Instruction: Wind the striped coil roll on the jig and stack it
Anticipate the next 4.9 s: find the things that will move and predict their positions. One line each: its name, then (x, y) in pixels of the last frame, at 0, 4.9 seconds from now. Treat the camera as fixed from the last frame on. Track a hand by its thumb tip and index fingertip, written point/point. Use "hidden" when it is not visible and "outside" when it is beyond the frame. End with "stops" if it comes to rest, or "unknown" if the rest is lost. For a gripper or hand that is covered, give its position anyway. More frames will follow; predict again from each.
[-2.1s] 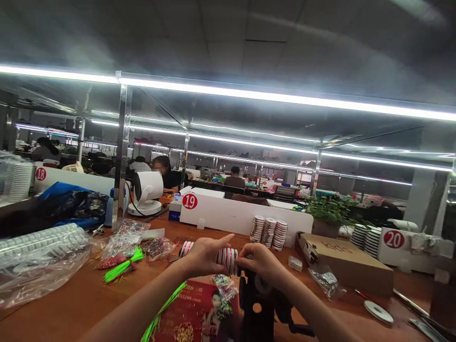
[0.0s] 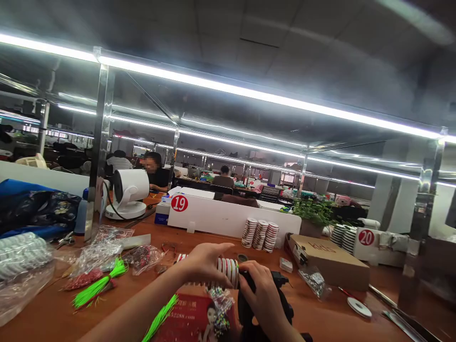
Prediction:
stack of red-and-white striped spools: (208, 268) (202, 275)
left hand: (232, 287)/(235, 246) (179, 297)/(171, 268)
right hand: (241, 275)/(238, 273) (232, 293)/(225, 264)

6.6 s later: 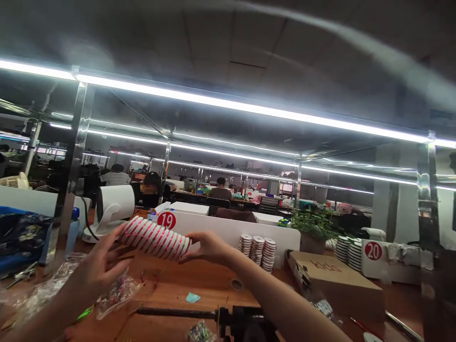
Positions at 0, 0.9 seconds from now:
stack of red-and-white striped spools: (156, 238) (239, 251)
left hand: (135, 252)/(132, 226) (237, 253)/(244, 236)
right hand: (190, 263)/(192, 249) (235, 268)/(241, 267)

